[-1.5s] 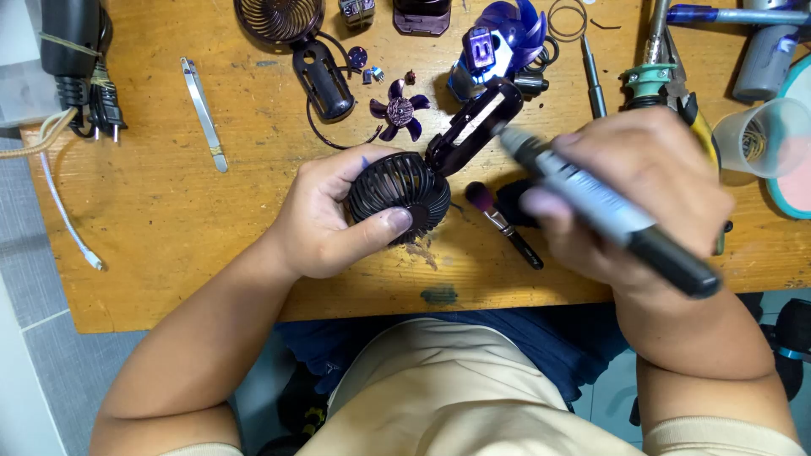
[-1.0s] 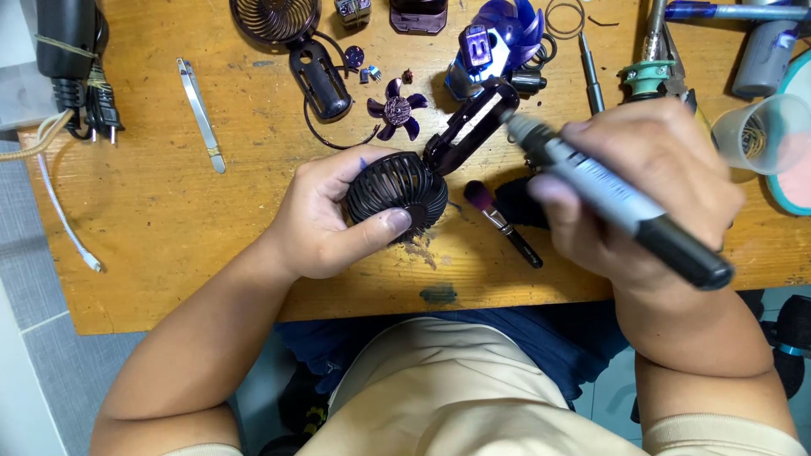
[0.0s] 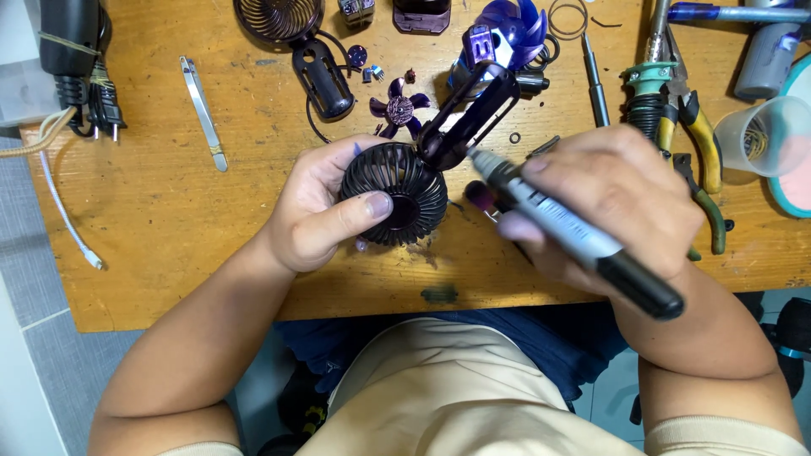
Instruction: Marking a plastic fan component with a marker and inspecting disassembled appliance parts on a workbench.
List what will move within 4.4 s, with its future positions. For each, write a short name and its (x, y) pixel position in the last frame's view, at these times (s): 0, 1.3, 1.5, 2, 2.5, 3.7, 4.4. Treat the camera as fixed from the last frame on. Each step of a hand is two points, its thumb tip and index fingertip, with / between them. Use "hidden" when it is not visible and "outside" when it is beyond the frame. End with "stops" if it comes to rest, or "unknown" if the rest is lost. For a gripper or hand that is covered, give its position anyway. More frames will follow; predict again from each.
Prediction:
dark purple fan housing with handle: (419, 167) (417, 171) (420, 172) (420, 171) (420, 173) (348, 94) (370, 127)
black and grey marker: (573, 232) (603, 219) (636, 202) (579, 226) (669, 198) (731, 199) (627, 205)
left hand: (383, 201)/(406, 160) (382, 204)/(408, 163) (389, 209)/(410, 169) (391, 208)/(410, 167) (389, 210)/(409, 171) (262, 73)/(284, 32) (322, 74)/(337, 56)
right hand: (503, 224)/(526, 182) (532, 209)/(564, 152) (566, 181)/(593, 133) (510, 220)/(533, 167) (600, 180)/(617, 129) (679, 202)/(708, 134) (559, 210)/(570, 156)

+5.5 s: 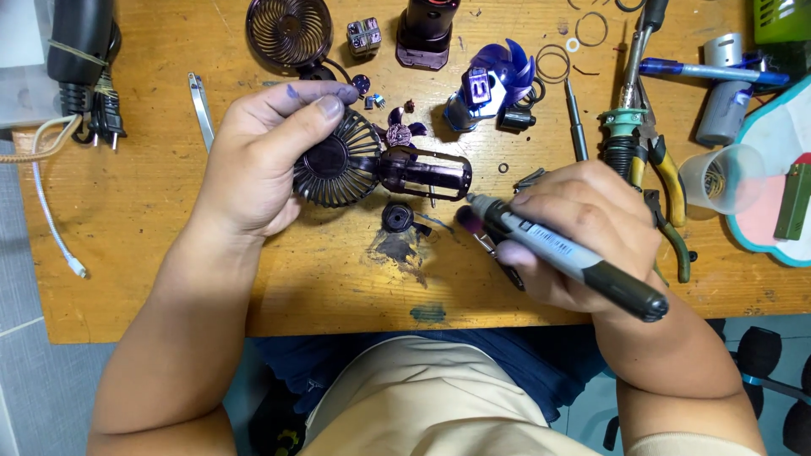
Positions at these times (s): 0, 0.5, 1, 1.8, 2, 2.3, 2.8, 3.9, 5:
dark purple fan housing with handle: (370, 165) (367, 173) (360, 190) (364, 172) (365, 171) (365, 167) (368, 173) (372, 181) (377, 184)
black and grey marker: (563, 255) (610, 245) (642, 264) (593, 262) (587, 261) (535, 285) (560, 267) (558, 267) (559, 256)
left hand: (338, 108)/(348, 92) (333, 108)/(351, 95) (323, 118)/(349, 112) (326, 107)/(339, 100) (325, 104)/(336, 98) (327, 105)/(335, 96) (329, 107)/(340, 100) (337, 118)/(351, 111) (343, 125)/(361, 122)
right hand: (501, 253)/(517, 206) (550, 241)/(556, 196) (589, 275)/(595, 212) (529, 266)/(537, 216) (521, 259)/(534, 211) (478, 282)/(491, 237) (496, 263)/(514, 217) (493, 266)/(507, 223) (494, 249)/(509, 208)

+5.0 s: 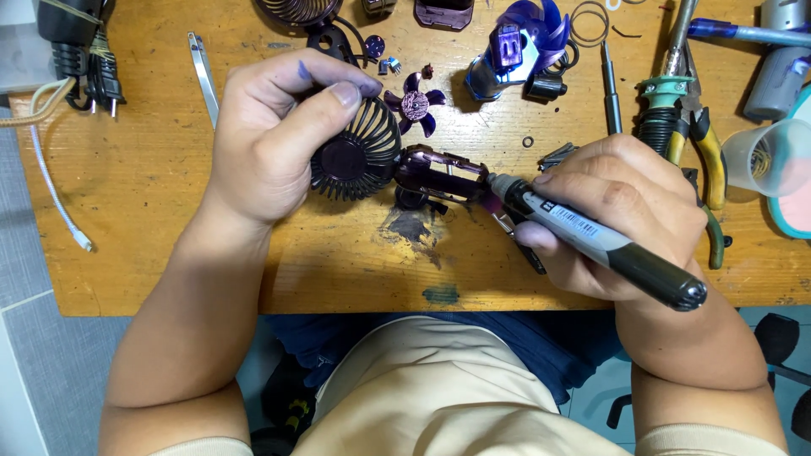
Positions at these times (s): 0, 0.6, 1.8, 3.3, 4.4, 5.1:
dark purple fan housing with handle: (390, 157) (397, 160) (401, 165) (453, 140) (443, 186) (405, 178)
black and grey marker: (593, 239) (562, 247) (542, 248) (572, 182) (572, 187) (620, 190)
left hand: (355, 90)/(374, 87) (365, 96)/(384, 90) (379, 105)/(395, 101) (362, 72)/(412, 65) (377, 95)/(438, 120) (335, 112)/(401, 51)
right hand: (519, 230)/(538, 185) (496, 233)/(517, 189) (485, 245)/(497, 195) (504, 233)/(559, 182) (493, 209)/(549, 171) (535, 188)/(573, 189)

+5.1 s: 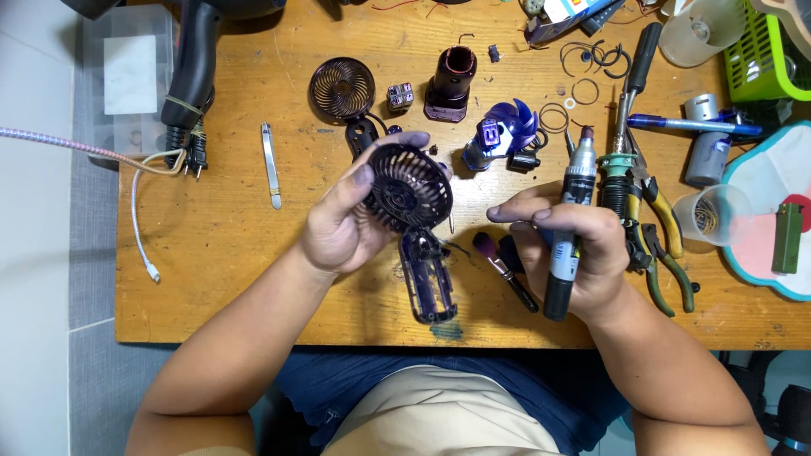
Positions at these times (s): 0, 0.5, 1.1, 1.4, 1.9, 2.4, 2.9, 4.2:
dark purple fan housing with handle: (416, 220) (414, 213) (401, 209) (398, 210) (400, 208) (400, 209) (400, 210) (409, 206)
black and grey marker: (570, 225) (616, 224) (614, 234) (612, 234) (613, 236) (612, 236) (614, 238) (555, 279)
left hand: (368, 172)/(415, 134) (376, 211)/(402, 123) (363, 210)/(374, 126) (352, 195)/(371, 124) (355, 189)/(371, 124) (356, 193)/(371, 124) (358, 194)/(371, 126) (373, 185)/(398, 125)
right hand: (512, 227)/(536, 224) (586, 227)/(597, 186) (588, 236)/(589, 181) (586, 238)/(584, 183) (586, 242)/(580, 183) (584, 240)/(577, 181) (588, 246)/(585, 182) (510, 285)/(515, 258)

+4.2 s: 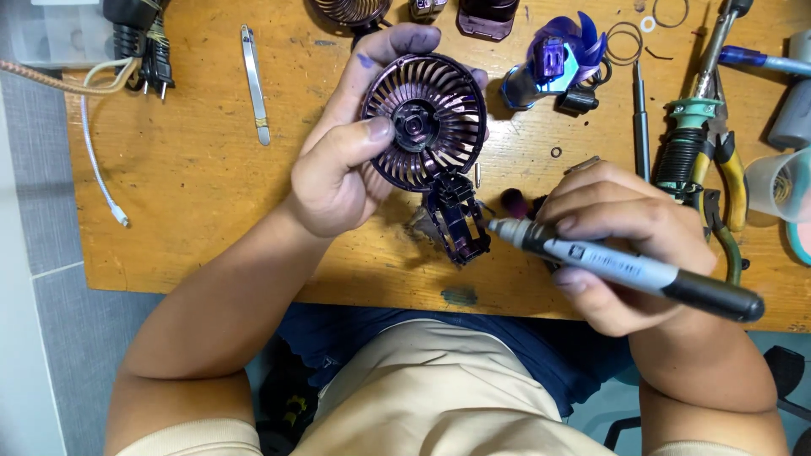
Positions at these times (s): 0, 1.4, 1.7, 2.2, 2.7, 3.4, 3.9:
black and grey marker: (621, 267) (552, 278) (550, 273) (546, 278) (555, 266) (560, 263) (571, 266)
left hand: (392, 128)/(428, 40) (399, 109)/(447, 48) (401, 112)/(446, 52) (406, 116)/(447, 57) (407, 113)/(445, 61) (405, 112)/(443, 51) (404, 113)/(442, 50)
right hand: (559, 268)/(568, 234) (501, 285)/(497, 248) (497, 282)/(496, 242) (492, 285)/(494, 247) (502, 267)/(506, 229) (504, 264)/(505, 228) (510, 270)/(517, 238)

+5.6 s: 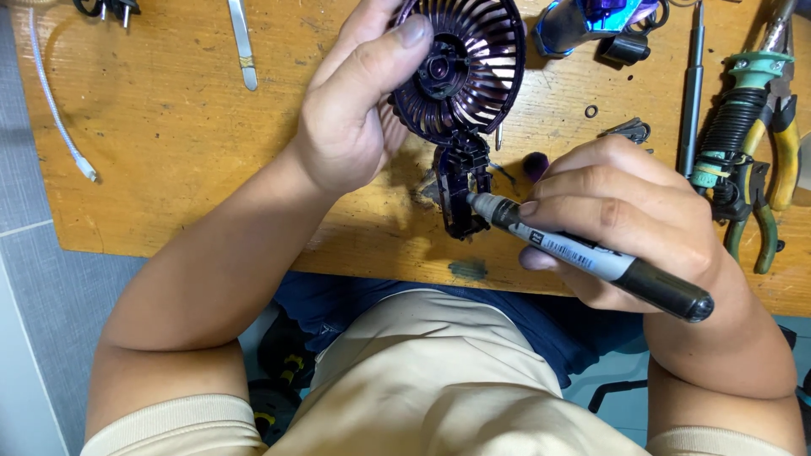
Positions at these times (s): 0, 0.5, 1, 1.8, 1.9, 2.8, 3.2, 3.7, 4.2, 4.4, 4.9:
dark purple fan housing with handle: (457, 111) (458, 109) (456, 109) (473, 83) (463, 74) (475, 87) (470, 91) (472, 92) (466, 115) (470, 118) (476, 120)
black and grey marker: (587, 256) (581, 260) (579, 258) (749, 161) (764, 135) (802, 168) (793, 160) (795, 163) (781, 177) (773, 177) (763, 182)
left hand: (416, 30)/outside (423, 37)/outside (418, 32)/outside (396, 62)/outside (389, 63)/outside (408, 44)/outside (426, 49)/outside (421, 60)/outside (441, 48)/outside (458, 62)/outside (468, 69)/outside
right hand: (521, 261)/(525, 217) (520, 263)/(521, 223) (517, 255)/(520, 217) (699, 145)/(710, 99) (743, 125)/(751, 74) (748, 159)/(765, 88) (753, 147)/(774, 75) (741, 159)/(753, 92) (725, 172)/(744, 104) (727, 173)/(742, 106) (709, 184)/(732, 115)

